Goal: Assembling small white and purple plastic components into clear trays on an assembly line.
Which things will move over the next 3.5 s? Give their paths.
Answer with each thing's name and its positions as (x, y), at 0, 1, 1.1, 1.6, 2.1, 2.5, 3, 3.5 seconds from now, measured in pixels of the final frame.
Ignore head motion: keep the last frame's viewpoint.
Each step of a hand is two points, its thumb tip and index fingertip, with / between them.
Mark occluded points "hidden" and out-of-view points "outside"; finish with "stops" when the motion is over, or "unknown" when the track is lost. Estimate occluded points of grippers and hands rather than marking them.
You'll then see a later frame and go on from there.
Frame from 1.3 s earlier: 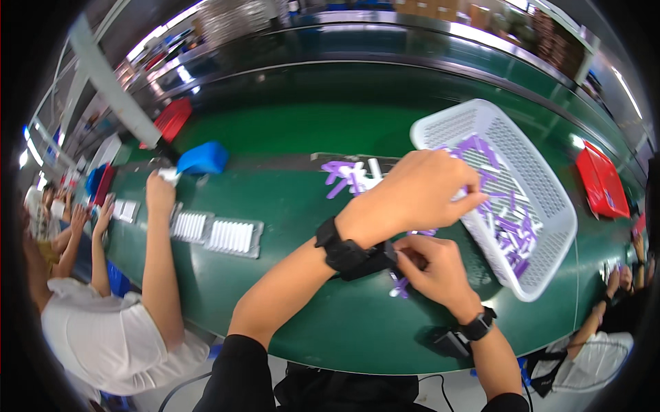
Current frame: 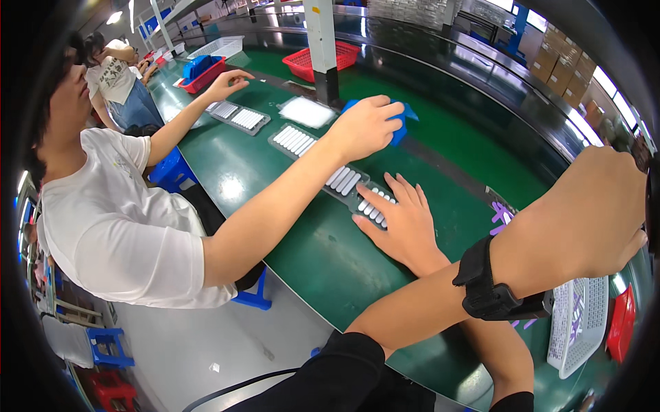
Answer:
clear tray of white components: (379, 209) (374, 193) (388, 193) (382, 189) (377, 188) (371, 185) (381, 191) (381, 191)
clear tray of white components: (340, 178) (336, 173) (355, 169) (346, 156) stops
left hand: (459, 158)/(454, 150) (414, 83)/(409, 83) (377, 65)/(371, 65) (283, 68)/(293, 70) (367, 85)/(386, 109) (607, 253)/(584, 261) (622, 196)/(620, 163) (558, 162)/(543, 142)
right hand: (363, 219)/(366, 187) (340, 194)/(354, 153) (330, 191)/(344, 151) (337, 179)/(356, 147) (341, 191)/(368, 151) (365, 208)/(380, 165) (419, 166)/(434, 142) (564, 166)/(551, 148)

